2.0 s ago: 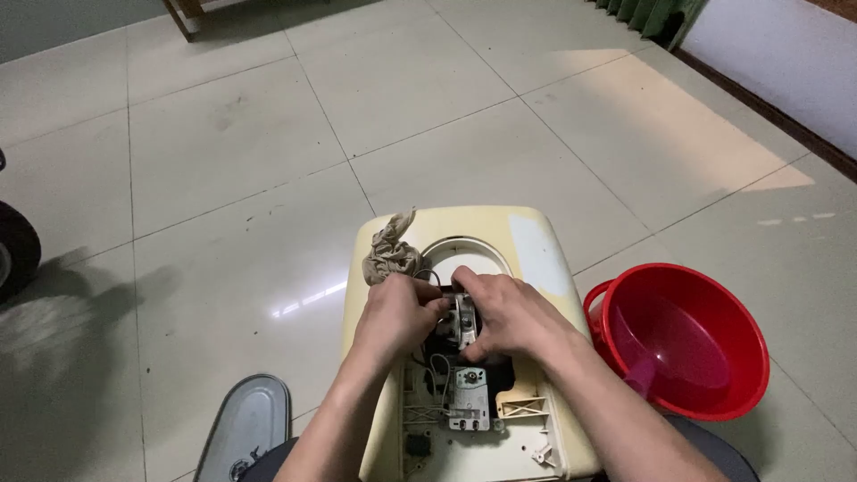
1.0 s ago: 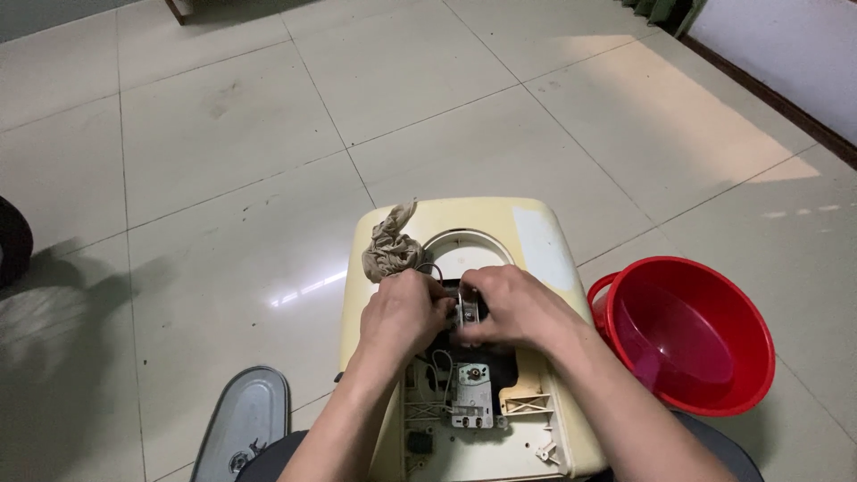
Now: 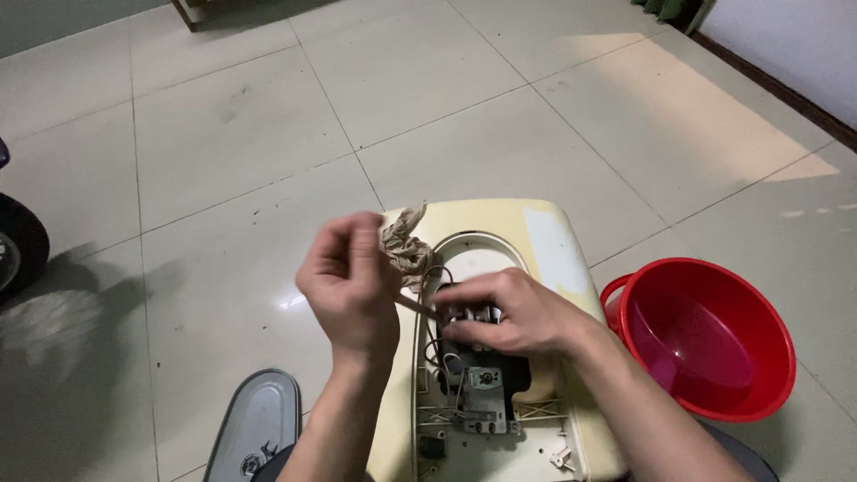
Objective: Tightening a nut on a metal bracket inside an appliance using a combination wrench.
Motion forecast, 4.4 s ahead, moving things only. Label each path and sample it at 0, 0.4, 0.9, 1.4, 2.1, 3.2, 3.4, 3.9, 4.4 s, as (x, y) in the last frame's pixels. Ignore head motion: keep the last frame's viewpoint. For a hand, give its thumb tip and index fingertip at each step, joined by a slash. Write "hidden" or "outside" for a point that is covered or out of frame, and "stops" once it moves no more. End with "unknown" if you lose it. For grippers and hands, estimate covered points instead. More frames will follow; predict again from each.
metal combination wrench: (408, 303) (432, 240) (468, 270) (474, 278) (447, 266) (434, 259) (428, 259) (416, 251) (454, 272)
left hand: (365, 222)/(380, 222) (460, 253)/(458, 246) (482, 285)/(468, 283) (474, 304)/(475, 298) (462, 296)/(460, 279) (455, 270)/(446, 263) (449, 272)/(441, 266) (440, 262)/(430, 258) (472, 303)/(461, 287)
right hand: (448, 331)/(433, 304) (485, 286)/(470, 279) (491, 366)/(479, 288) (494, 360)/(482, 292) (496, 362)/(480, 286) (509, 293)/(543, 228) (493, 302)/(488, 288) (484, 326)/(483, 321) (496, 327)/(488, 317)

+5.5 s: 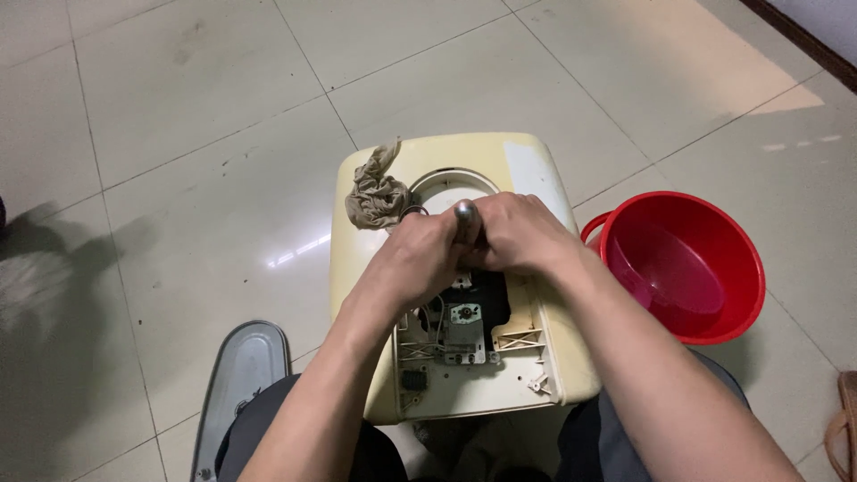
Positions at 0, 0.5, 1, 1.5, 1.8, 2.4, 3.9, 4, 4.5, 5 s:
metal combination wrench: (463, 222) (467, 211) (467, 205) (459, 196) (456, 197) (462, 198) (461, 189) (464, 192) (462, 193) (455, 182)
left hand: (455, 245)/(460, 235) (476, 245)/(462, 227) (474, 211)/(461, 203) (463, 206)/(463, 200) (466, 201)/(459, 194) (485, 205)/(459, 204) (473, 199)/(472, 180) (470, 205)/(475, 188) (462, 201)/(473, 190) (472, 192)/(466, 175)
right hand: (481, 250)/(486, 245) (486, 258)/(488, 248) (470, 259)/(487, 253) (479, 253)/(491, 247) (490, 256)/(489, 247) (475, 256)/(487, 250) (489, 252)/(503, 252) (481, 250)/(500, 251) (492, 246)/(496, 250) (500, 250)/(509, 250)

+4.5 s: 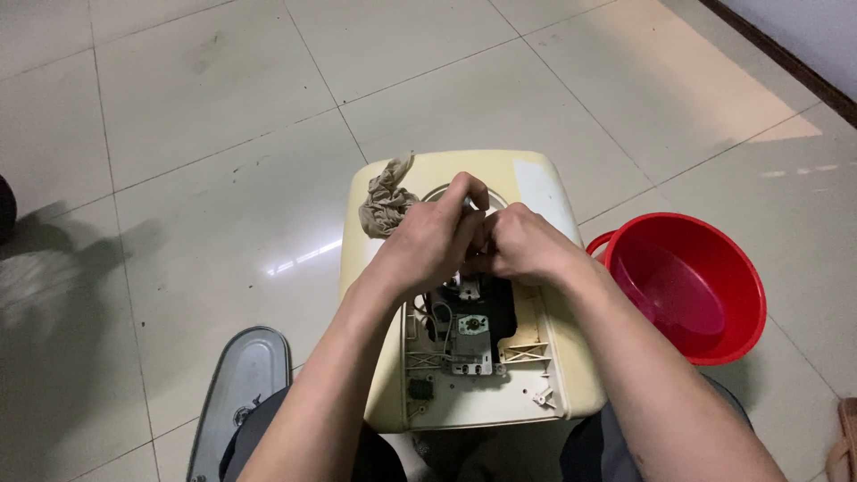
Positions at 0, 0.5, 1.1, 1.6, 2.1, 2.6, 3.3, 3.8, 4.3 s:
metal combination wrench: (469, 208) (463, 197) (466, 203) (460, 201) (455, 200) (461, 205) (434, 200) (441, 206) (447, 213)
left hand: (469, 216)/(480, 205) (480, 208)/(474, 191) (486, 213)/(475, 203) (481, 207)/(468, 201) (477, 201)/(466, 198) (477, 206)/(473, 203) (448, 194)/(446, 192) (453, 204)/(450, 200) (458, 211)/(452, 208)
right hand: (496, 260)/(500, 264) (503, 264)/(512, 265) (504, 267)/(511, 269) (500, 263)/(502, 263) (505, 263)/(510, 263) (490, 263)/(492, 261) (471, 271)/(462, 254) (484, 267)/(474, 265) (486, 270)/(479, 260)

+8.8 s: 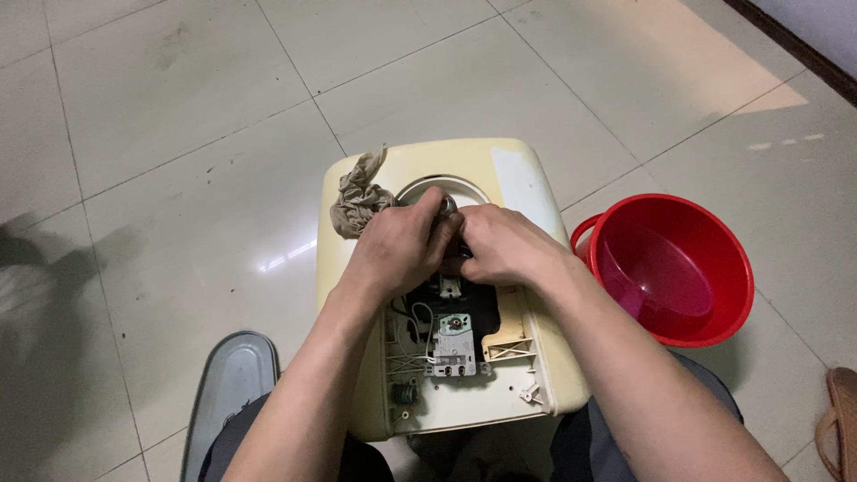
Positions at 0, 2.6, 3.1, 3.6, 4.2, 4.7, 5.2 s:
metal combination wrench: (446, 210) (435, 226) (437, 226) (438, 214) (405, 198) (403, 217) (406, 205)
left hand: (451, 222)/(435, 218) (443, 243)/(432, 245) (444, 239)/(436, 246) (445, 223)/(440, 232) (425, 196)/(439, 205) (364, 170)/(398, 182) (425, 196)/(455, 216)

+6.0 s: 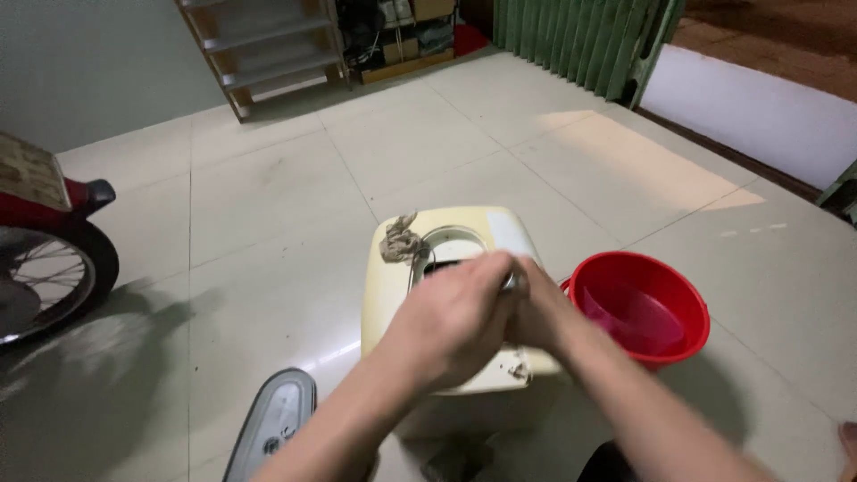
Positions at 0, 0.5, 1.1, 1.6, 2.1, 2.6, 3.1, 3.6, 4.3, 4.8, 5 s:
metal combination wrench: (510, 283) (368, 212) (396, 223) (377, 225) (390, 229) (395, 232) (402, 235) stops
left hand: (507, 295)/(504, 284) (383, 195)/(406, 214) (415, 205)/(430, 224) (398, 209)/(413, 226) (406, 214)/(421, 232) (413, 219)/(424, 236) (419, 226)/(427, 240) (419, 226)/(429, 243) stops
right hand: (477, 305)/(471, 278) (459, 273)/(459, 259) (443, 258)/(437, 258) (473, 254)/(469, 248) (486, 285)/(480, 274) (487, 295)/(487, 279) (480, 296)/(477, 286) stops

